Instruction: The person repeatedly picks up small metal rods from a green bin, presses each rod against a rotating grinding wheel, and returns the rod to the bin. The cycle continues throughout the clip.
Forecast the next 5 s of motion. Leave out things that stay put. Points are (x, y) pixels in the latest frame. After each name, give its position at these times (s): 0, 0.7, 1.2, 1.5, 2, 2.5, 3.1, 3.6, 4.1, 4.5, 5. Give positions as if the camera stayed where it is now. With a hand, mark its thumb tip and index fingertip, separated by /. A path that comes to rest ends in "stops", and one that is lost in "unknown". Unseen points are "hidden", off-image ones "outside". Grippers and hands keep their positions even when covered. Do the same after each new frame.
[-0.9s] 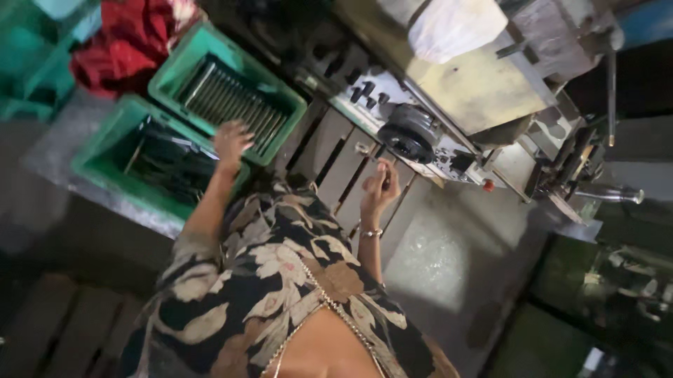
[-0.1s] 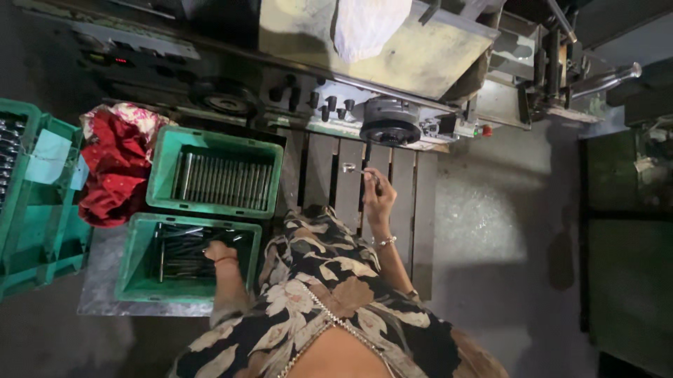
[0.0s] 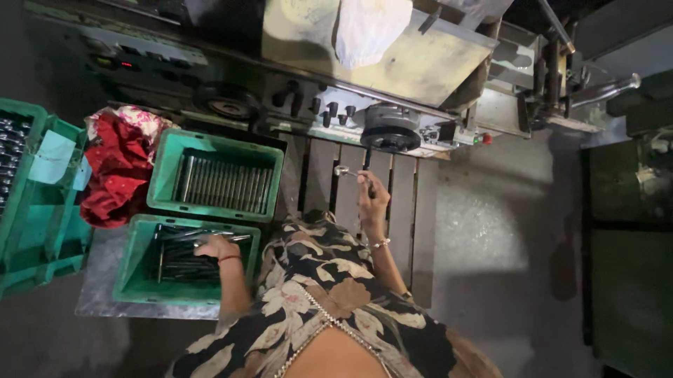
steel rod: (223, 239) (316, 131) (383, 146) (399, 150) (422, 180) (408, 166) (428, 110) (401, 76) (381, 75) (400, 31) outside
small metal ring clamp: (341, 170) (365, 154) (392, 143) (405, 145) (424, 177) (424, 142) (436, 102) (414, 52) (393, 50) hidden hidden
small metal tightening key: (360, 176) (382, 163) (414, 154) (424, 160) (435, 173) (443, 157) (449, 113) (441, 79) (419, 66) (455, 29) hidden
left hand: (200, 221)/(206, 218) (309, 162)/(303, 144) (387, 152)/(385, 133) (407, 158)/(407, 135) (429, 181)/(436, 168) (440, 146)/(432, 147) (454, 112)/(444, 105) (430, 62)/(421, 62) (413, 57)/(406, 54) outside outside
right hand: (360, 177)/(360, 173) (383, 162)/(381, 157) (422, 158)/(415, 153) (428, 163)/(424, 156) (445, 163)/(437, 173) (438, 159)/(447, 155) (445, 127)/(449, 119) (434, 92)/(427, 95) (420, 75)/(413, 87) (464, 32)/(465, 37) (570, 18)/(566, 39)

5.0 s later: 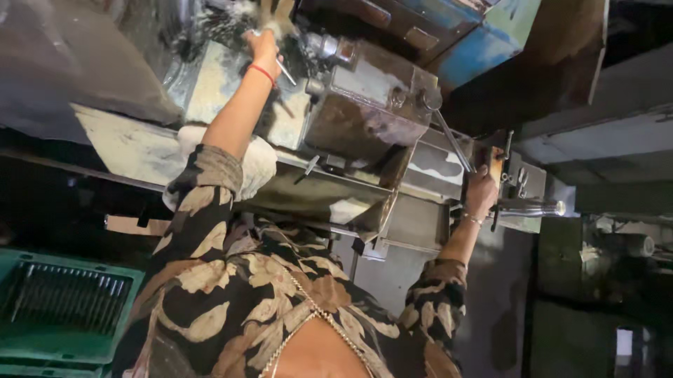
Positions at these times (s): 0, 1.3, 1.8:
steel rod: (276, 61) (278, 26) (262, 26)
small metal ring clamp: hidden outside (237, 10)
ground steel rod with clamp: hidden (289, 24) (273, 23)
left hand: (273, 12)/(254, 9) outside outside

